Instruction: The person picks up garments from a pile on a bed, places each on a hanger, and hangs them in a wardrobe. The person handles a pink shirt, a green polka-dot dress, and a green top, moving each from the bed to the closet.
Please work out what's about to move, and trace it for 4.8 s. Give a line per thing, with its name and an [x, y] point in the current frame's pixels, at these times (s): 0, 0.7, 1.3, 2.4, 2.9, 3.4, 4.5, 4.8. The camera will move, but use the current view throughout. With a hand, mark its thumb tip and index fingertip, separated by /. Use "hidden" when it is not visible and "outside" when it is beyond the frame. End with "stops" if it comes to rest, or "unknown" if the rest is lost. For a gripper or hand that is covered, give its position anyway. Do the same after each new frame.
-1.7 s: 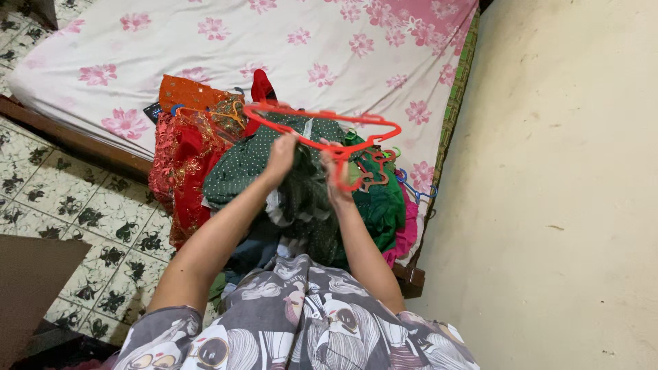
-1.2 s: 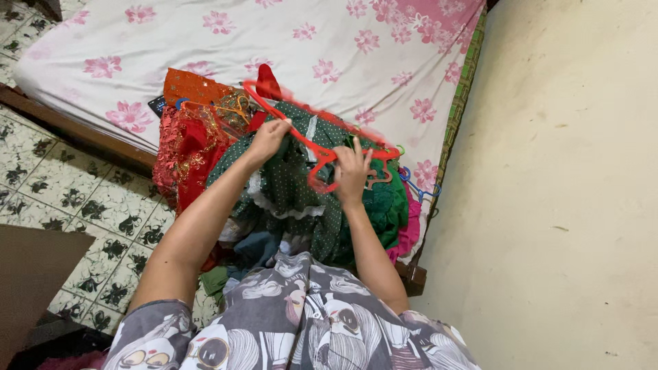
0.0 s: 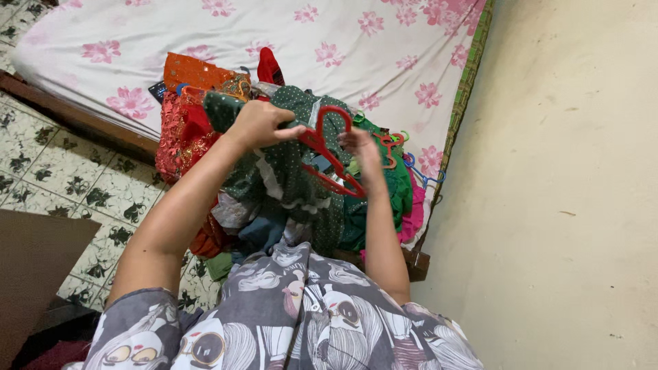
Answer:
red plastic hanger: [314, 149] [297, 150] [267, 139] [261, 151] [279, 65] [278, 122] [270, 114] [270, 114]
green polka-dot dress: [288, 170] [286, 174] [289, 175] [288, 178] [291, 138] [285, 124] [274, 137] [276, 138]
left hand: [304, 131]/[282, 128] [289, 133]/[263, 141] [250, 129]/[236, 140] [249, 152]/[243, 141] [243, 55]/[246, 49] [266, 152]/[265, 152] [263, 130]/[259, 126] [265, 132]/[267, 132]
right hand: [357, 135]/[347, 135] [312, 191]/[306, 187] [346, 151]/[342, 143] [316, 156]/[318, 147] [348, 97]/[342, 85] [317, 166]/[312, 163] [306, 132]/[307, 128] [307, 129]/[307, 121]

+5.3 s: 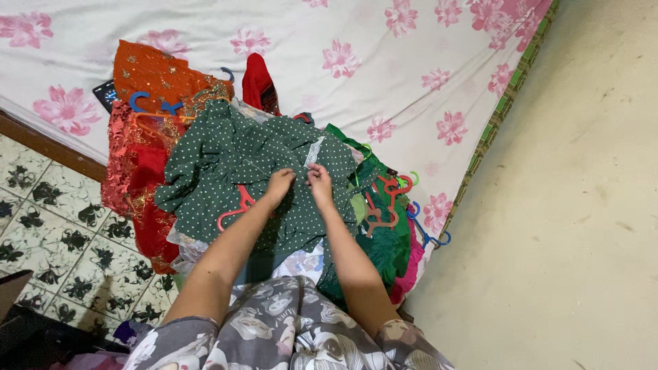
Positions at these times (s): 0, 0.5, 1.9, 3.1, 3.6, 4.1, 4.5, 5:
left hand: [297, 168]/[299, 163] [298, 173]/[296, 172] [293, 174]/[296, 177] [296, 173]/[298, 178] [294, 174]/[297, 178] [294, 172]/[298, 178] [293, 171]/[298, 171] [295, 173]/[298, 170]
right hand: [308, 170]/[306, 162] [298, 173]/[295, 167] stops

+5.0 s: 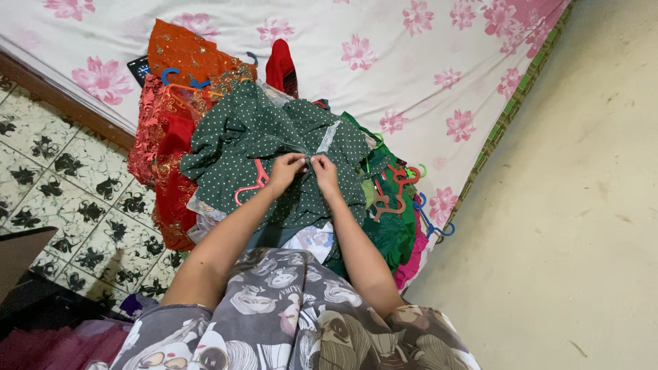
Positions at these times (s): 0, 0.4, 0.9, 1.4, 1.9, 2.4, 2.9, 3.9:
left hand: [307, 156]/[310, 154] [307, 158]/[307, 154] [304, 160]/[302, 155] [303, 162]/[301, 158] [305, 160]/[301, 160] [309, 158]/[302, 158] [315, 152]/[316, 156] [317, 141]/[315, 142]
right hand: [311, 154]/[308, 156] [311, 155]/[310, 155] [311, 154]/[309, 154] [312, 153]/[308, 154] [311, 153]/[308, 155] [315, 151]/[315, 143] [319, 147]/[318, 145] [327, 128]/[329, 128]

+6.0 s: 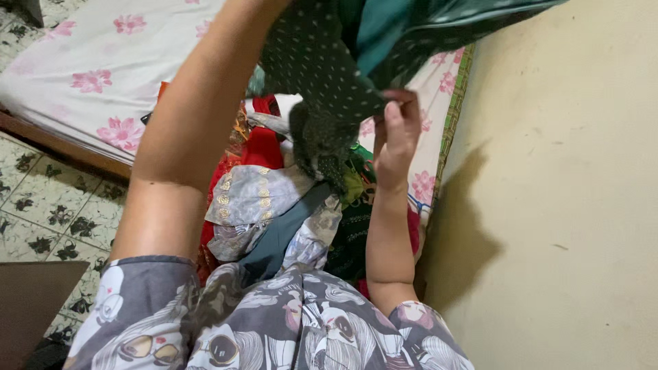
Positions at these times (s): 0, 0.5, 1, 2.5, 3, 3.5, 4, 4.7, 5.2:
red plastic hanger: hidden [322, 146] [302, 142] [296, 143] [296, 143] [296, 143] [300, 152] [281, 140] [186, 144]
green polka-dot dress: [334, 72] [321, 178] [310, 181] [297, 173] [297, 176] [294, 171] [298, 178] [285, 178] [260, 167]
left hand: [350, 17]/[352, 12] [324, 139]/[313, 139] [289, 149]/[284, 152] [280, 183]/[273, 184] [274, 184]/[264, 186] [272, 167]/[276, 180] [292, 197]/[285, 198] [276, 161]/[270, 171] [195, 145]/[199, 139]
right hand: [385, 105]/[383, 98] [301, 200]/[299, 200] [296, 177]/[295, 178] [279, 183]/[284, 181] [279, 176]/[281, 175] [277, 170]/[277, 169] [303, 168]/[305, 167] [285, 148]/[287, 148] [275, 170]/[275, 138]

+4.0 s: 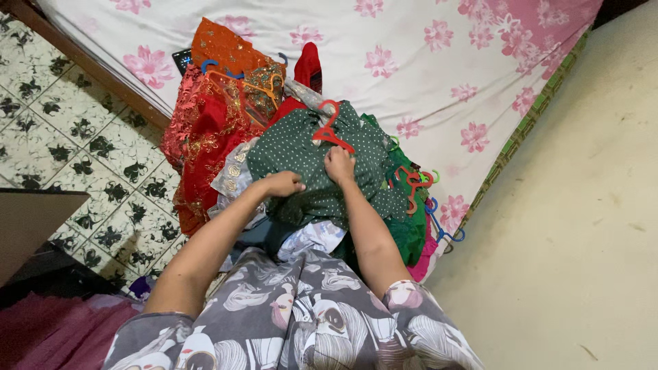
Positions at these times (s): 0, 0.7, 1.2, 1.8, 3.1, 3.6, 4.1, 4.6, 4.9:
red plastic hanger: [328, 138] [308, 124] [192, 123] outside [69, 183] [97, 157] [62, 145] [50, 149] [48, 164]
green polka-dot dress: [319, 168] [303, 169] [276, 158] [111, 211] [105, 243] [103, 238] [114, 242] [123, 241] [132, 232]
left hand: [307, 190]/[300, 188] [297, 151]/[290, 156] [202, 127]/[208, 119] outside [34, 219]/[35, 199] [65, 186]/[44, 181] [30, 163]/[27, 170] [4, 178]/outside outside/[16, 191]
right hand: [327, 157]/[330, 155] [311, 134]/[313, 134] [294, 158]/[300, 123] [133, 195]/[125, 189] [127, 129]/[116, 117] [128, 132]/[124, 116] [155, 126]/[138, 117] [177, 120]/[149, 104] [196, 110]/[150, 92]

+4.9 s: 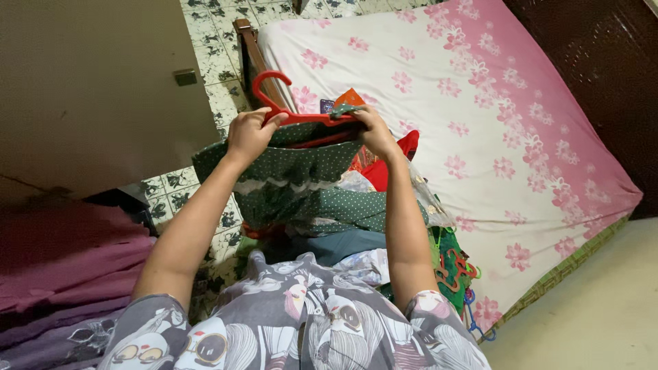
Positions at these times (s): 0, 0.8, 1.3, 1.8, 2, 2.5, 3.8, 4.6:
red plastic hanger: [288, 121] [298, 135] [299, 112] [329, 112] [329, 117] [326, 130] [336, 118] [326, 100]
green polka-dot dress: [296, 177] [290, 176] [285, 171] [307, 172] [307, 171] [301, 176] [315, 178] [312, 181]
left hand: [285, 115]/[279, 123] [298, 138]/[281, 141] [301, 111]/[291, 114] [295, 117]/[296, 114] [295, 118]/[295, 113] [301, 129]/[285, 125] [317, 122]/[290, 123] [296, 99]/[280, 116]
right hand: [365, 131]/[350, 113] [359, 121]/[351, 108] [331, 127]/[326, 120] [369, 130]/[363, 108] [372, 125]/[366, 119] [362, 138]/[364, 134] [381, 141]/[380, 126] [385, 151]/[381, 144]

